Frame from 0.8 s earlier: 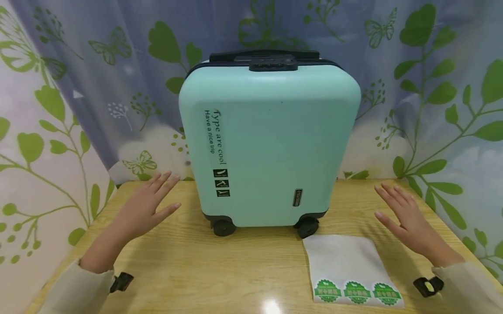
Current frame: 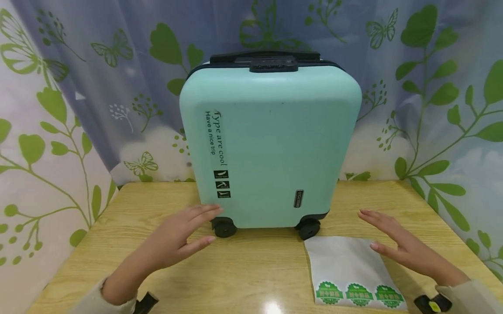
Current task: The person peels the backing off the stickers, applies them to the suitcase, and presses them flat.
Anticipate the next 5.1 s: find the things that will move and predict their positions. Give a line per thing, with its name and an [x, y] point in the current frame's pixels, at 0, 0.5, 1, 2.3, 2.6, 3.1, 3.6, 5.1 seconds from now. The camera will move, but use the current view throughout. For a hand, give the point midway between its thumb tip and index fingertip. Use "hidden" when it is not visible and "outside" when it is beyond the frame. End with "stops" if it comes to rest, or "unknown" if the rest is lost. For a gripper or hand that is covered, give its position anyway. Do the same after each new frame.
white sticker backing sheet: [352, 270] [352, 270] [352, 270] [352, 270] [351, 270] [343, 274] [324, 281] [275, 278]
round green sticker: [329, 293] [329, 293] [329, 293] [328, 293] [327, 295] [317, 299] [297, 307] [245, 304]
left hand: [220, 220] [273, 232] [313, 240] [333, 255] [329, 259] [315, 267] [300, 273] [255, 268]
right hand: [358, 225] [355, 238] [357, 244] [359, 250] [359, 249] [353, 252] [341, 260] [295, 253]

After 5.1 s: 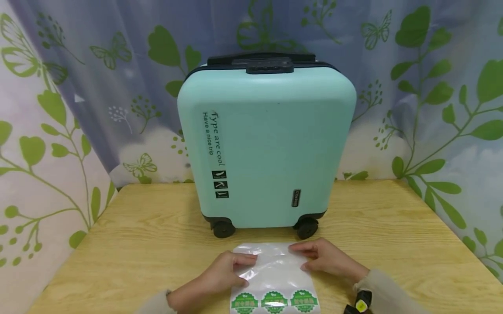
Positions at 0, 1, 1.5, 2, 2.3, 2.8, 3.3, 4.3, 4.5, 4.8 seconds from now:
white sticker backing sheet: [273, 277] [273, 276] [271, 276] [271, 276] [271, 276] [271, 276] [274, 274] [275, 267] [277, 265] [280, 265]
round green sticker: [244, 303] [244, 303] [244, 302] [244, 302] [244, 302] [244, 302] [247, 301] [249, 286] [252, 288] [255, 286]
left hand: [254, 267] [241, 264] [229, 270] [229, 281] [228, 288] [232, 287] [233, 283] [238, 263] [243, 265] [245, 265]
right hand: [293, 252] [292, 250] [291, 248] [268, 269] [258, 285] [251, 293] [253, 291] [254, 279] stops

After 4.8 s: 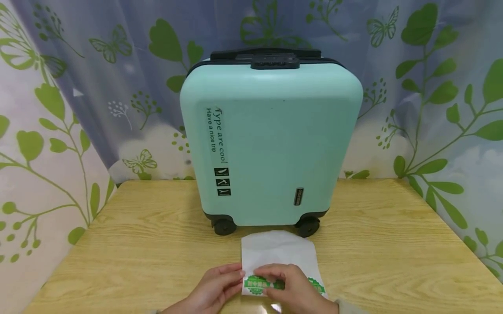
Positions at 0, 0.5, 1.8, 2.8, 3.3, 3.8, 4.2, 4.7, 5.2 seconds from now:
left hand: [246, 263] [250, 264] [252, 259] [252, 255] [251, 256] [254, 256] stops
right hand: [257, 275] [255, 272] [257, 266] [259, 264] [259, 263] stops

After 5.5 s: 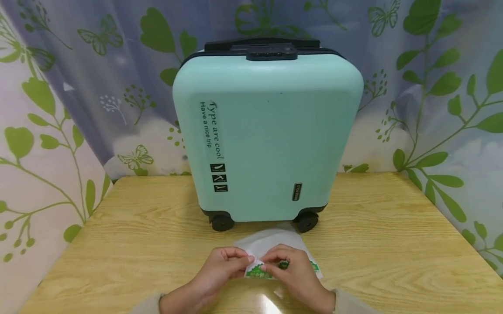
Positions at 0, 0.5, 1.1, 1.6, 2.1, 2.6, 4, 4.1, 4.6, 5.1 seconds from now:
white sticker backing sheet: [279, 253] [278, 256] [279, 264] [278, 267] [277, 267] [276, 268] [275, 274] stops
round green sticker: [258, 271] [257, 276] [255, 280] [254, 282] [252, 283] [249, 285] [256, 280] [257, 280] [261, 268] [270, 247]
left hand: [254, 255] [253, 256] [251, 256] [249, 257] [248, 255] [245, 255] [240, 262] [239, 264] [233, 259] [236, 243]
right hand: [258, 259] [259, 262] [258, 264] [259, 267] [258, 271] [258, 275] [262, 265] [262, 265] [269, 255] [276, 234]

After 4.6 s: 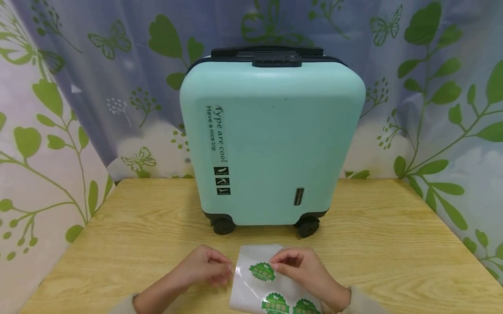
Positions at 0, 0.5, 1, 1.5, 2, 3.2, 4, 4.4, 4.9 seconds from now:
round green sticker: [263, 271] [271, 251] [273, 235] [278, 223] [281, 209] [273, 184] [271, 166] [271, 161] [270, 151]
left hand: [234, 262] [238, 246] [242, 233] [248, 218] [261, 204] [260, 185] [256, 169] [256, 165] [256, 155]
right hand: [270, 258] [278, 238] [279, 224] [284, 211] [287, 198] [283, 175] [284, 166] [284, 164] [282, 155]

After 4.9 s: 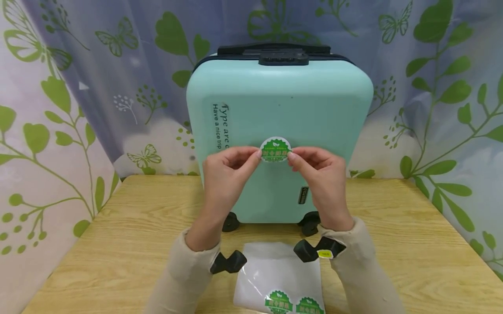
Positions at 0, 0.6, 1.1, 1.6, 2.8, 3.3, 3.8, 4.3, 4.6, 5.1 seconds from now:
round green sticker: [275, 150] [271, 142] [268, 133] [268, 124] [269, 117] stops
left hand: [261, 153] [257, 145] [255, 136] [255, 128] [257, 121] [257, 120] [256, 121] [255, 122] stops
right hand: [288, 154] [283, 147] [281, 138] [280, 131] [279, 123] stops

